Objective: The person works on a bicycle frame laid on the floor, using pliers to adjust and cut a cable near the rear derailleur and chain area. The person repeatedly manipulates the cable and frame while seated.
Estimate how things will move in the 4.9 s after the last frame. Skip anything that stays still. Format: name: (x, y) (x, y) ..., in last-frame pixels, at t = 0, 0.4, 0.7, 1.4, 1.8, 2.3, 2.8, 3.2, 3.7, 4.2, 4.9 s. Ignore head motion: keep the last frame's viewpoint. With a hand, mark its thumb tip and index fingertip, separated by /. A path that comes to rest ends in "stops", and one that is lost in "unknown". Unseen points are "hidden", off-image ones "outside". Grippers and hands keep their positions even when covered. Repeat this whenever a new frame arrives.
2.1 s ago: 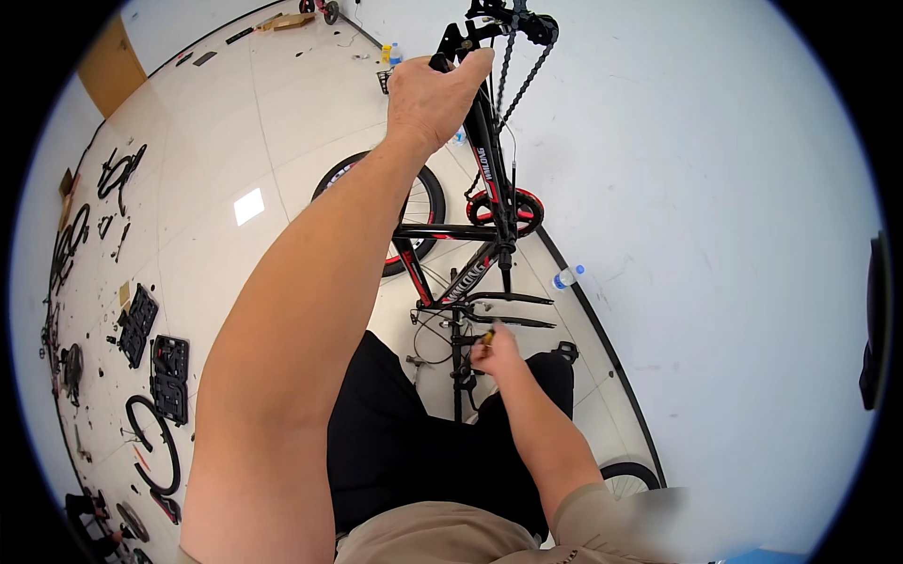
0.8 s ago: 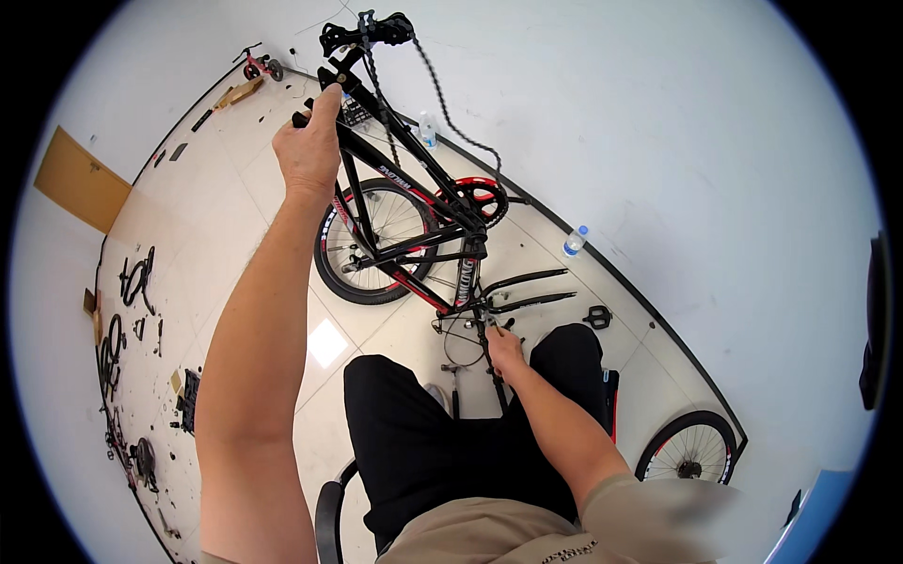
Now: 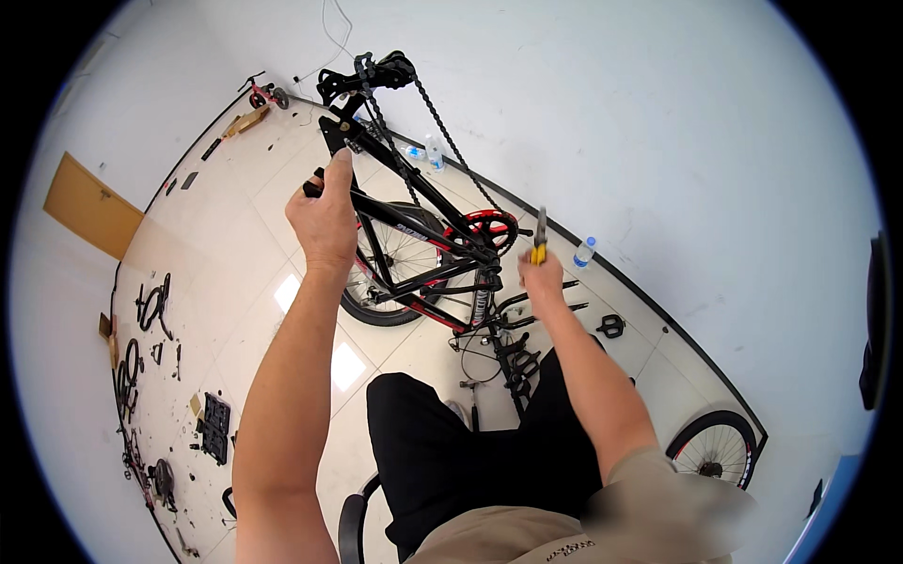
black and red bicycle frame: (440, 245) (433, 247) (440, 253) (433, 270) (426, 274) (422, 272) (430, 260) (429, 254) (432, 250) (435, 248) (430, 275)
yellow-handled pliers: (539, 243) (501, 192) (535, 203) (533, 237) (527, 237) (527, 263) (425, 250) (415, 259) (413, 285) (432, 288) (530, 216)
left hand: (345, 154)/(342, 198) (348, 164)/(347, 212) (349, 158)/(348, 206) (360, 157)/(364, 198) (367, 160)/(372, 200) (369, 156)/(370, 195) (361, 165)/(360, 213) (356, 166)/(355, 216) (352, 163)/(351, 214) (349, 162)/(346, 205) (367, 172)/(369, 217)
right hand: (521, 264)/(526, 256) (504, 206)/(511, 196) (529, 215)/(536, 203) (522, 253)/(527, 247) (522, 254)/(518, 249) (513, 282)/(513, 275) (435, 264)/(426, 237) (424, 267)/(413, 247) (422, 302)/(415, 274) (436, 306)/(432, 284) (507, 228)/(515, 209)

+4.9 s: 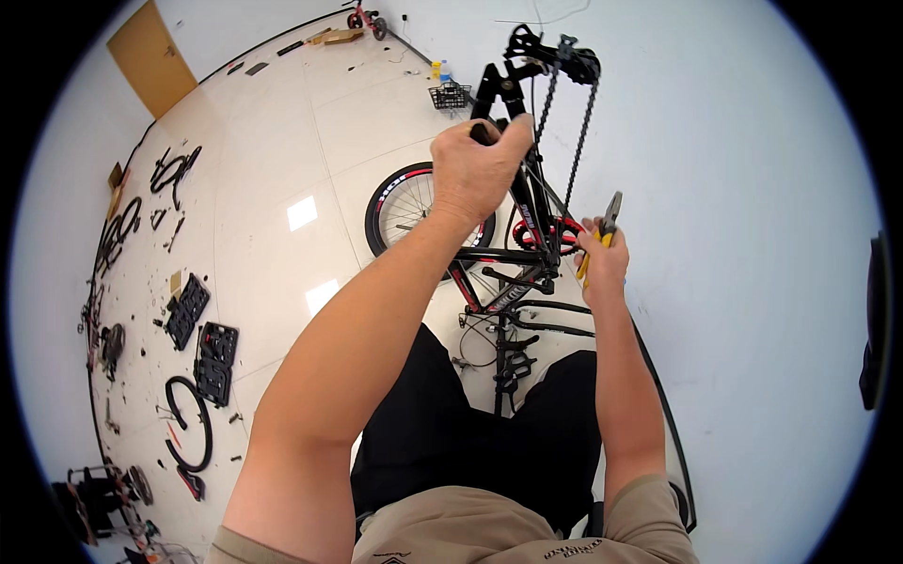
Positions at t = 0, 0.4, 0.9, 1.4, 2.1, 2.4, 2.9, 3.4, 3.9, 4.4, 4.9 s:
yellow-handled pliers: (604, 233) (586, 205) (600, 237) (574, 265) (540, 324) (477, 295) (484, 360) (487, 359) (478, 354) (500, 338) (577, 294)
left hand: (523, 125)/(498, 163) (527, 125)/(495, 167) (521, 119)/(497, 158) (516, 113)/(490, 154) (521, 113)/(496, 149) (516, 111)/(494, 150) (513, 108)/(486, 150) (505, 107)/(482, 143) (491, 100)/(470, 136) (493, 102)/(471, 133) (498, 102)/(468, 131)
right hand: (581, 234)/(592, 222) (563, 219)/(572, 205) (588, 247)/(602, 232) (561, 277)/(564, 265) (525, 324)/(529, 315) (479, 311)/(503, 260) (488, 374)/(488, 368) (486, 371)/(489, 367) (478, 366)/(480, 362) (493, 337)/(493, 338) (562, 299)/(596, 273)

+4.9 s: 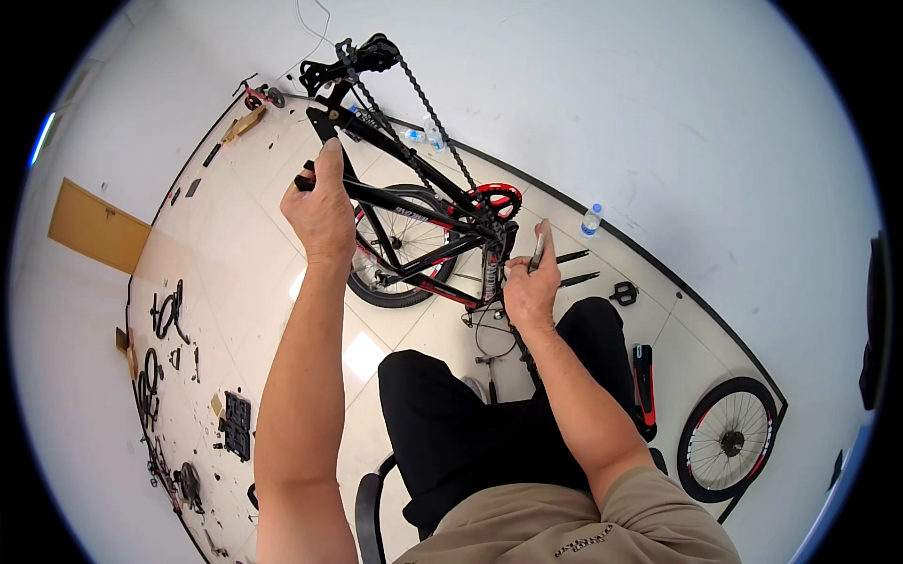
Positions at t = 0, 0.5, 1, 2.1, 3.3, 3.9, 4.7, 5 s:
yellow-handled pliers: (536, 254) (481, 339) (481, 351) (486, 355) (509, 331) (547, 211) (560, 309) (548, 293)
right hand: (523, 267)/(545, 223) (491, 353)/(485, 343) (491, 364)/(487, 353) (496, 368)/(492, 360) (501, 337)/(502, 334) (541, 194)/(547, 173) (565, 285)/(568, 273) (553, 281)/(555, 277)

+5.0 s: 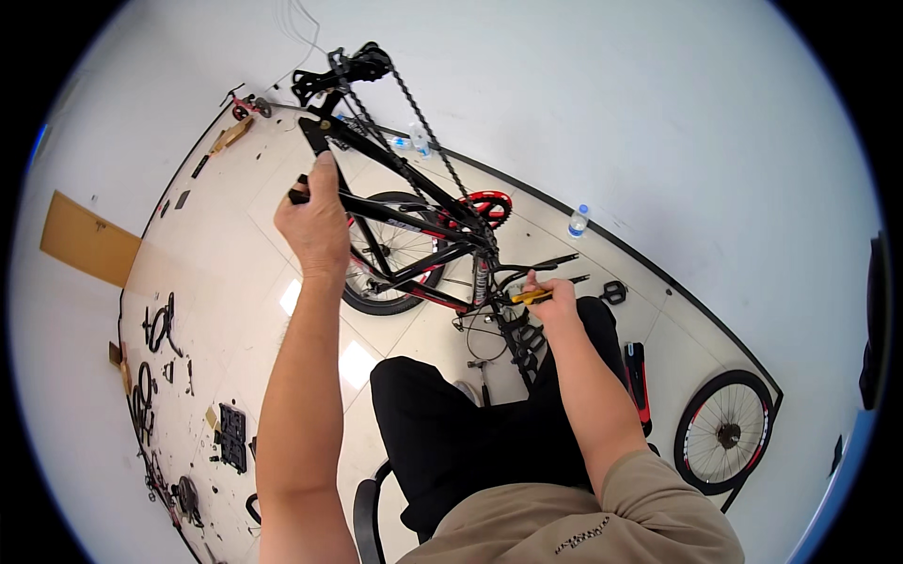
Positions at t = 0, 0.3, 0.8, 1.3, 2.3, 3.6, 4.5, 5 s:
yellow-handled pliers: (536, 295) (548, 288) (556, 279) (496, 339) (499, 372) (506, 372) (506, 357) (555, 216)
left hand: (326, 155)/(329, 196) (326, 154)/(328, 197) (332, 146)/(335, 193) (330, 138)/(333, 182) (322, 134)/(322, 172) (326, 132)/(328, 177) (327, 138)/(329, 184) (335, 159)/(341, 208)
right hand: (540, 283)/(542, 279) (550, 275)/(547, 270) (554, 270)/(553, 262) (484, 339)/(467, 317) (494, 354)/(490, 354) (501, 357)/(496, 353) (503, 341)/(500, 323) (550, 200)/(547, 186)

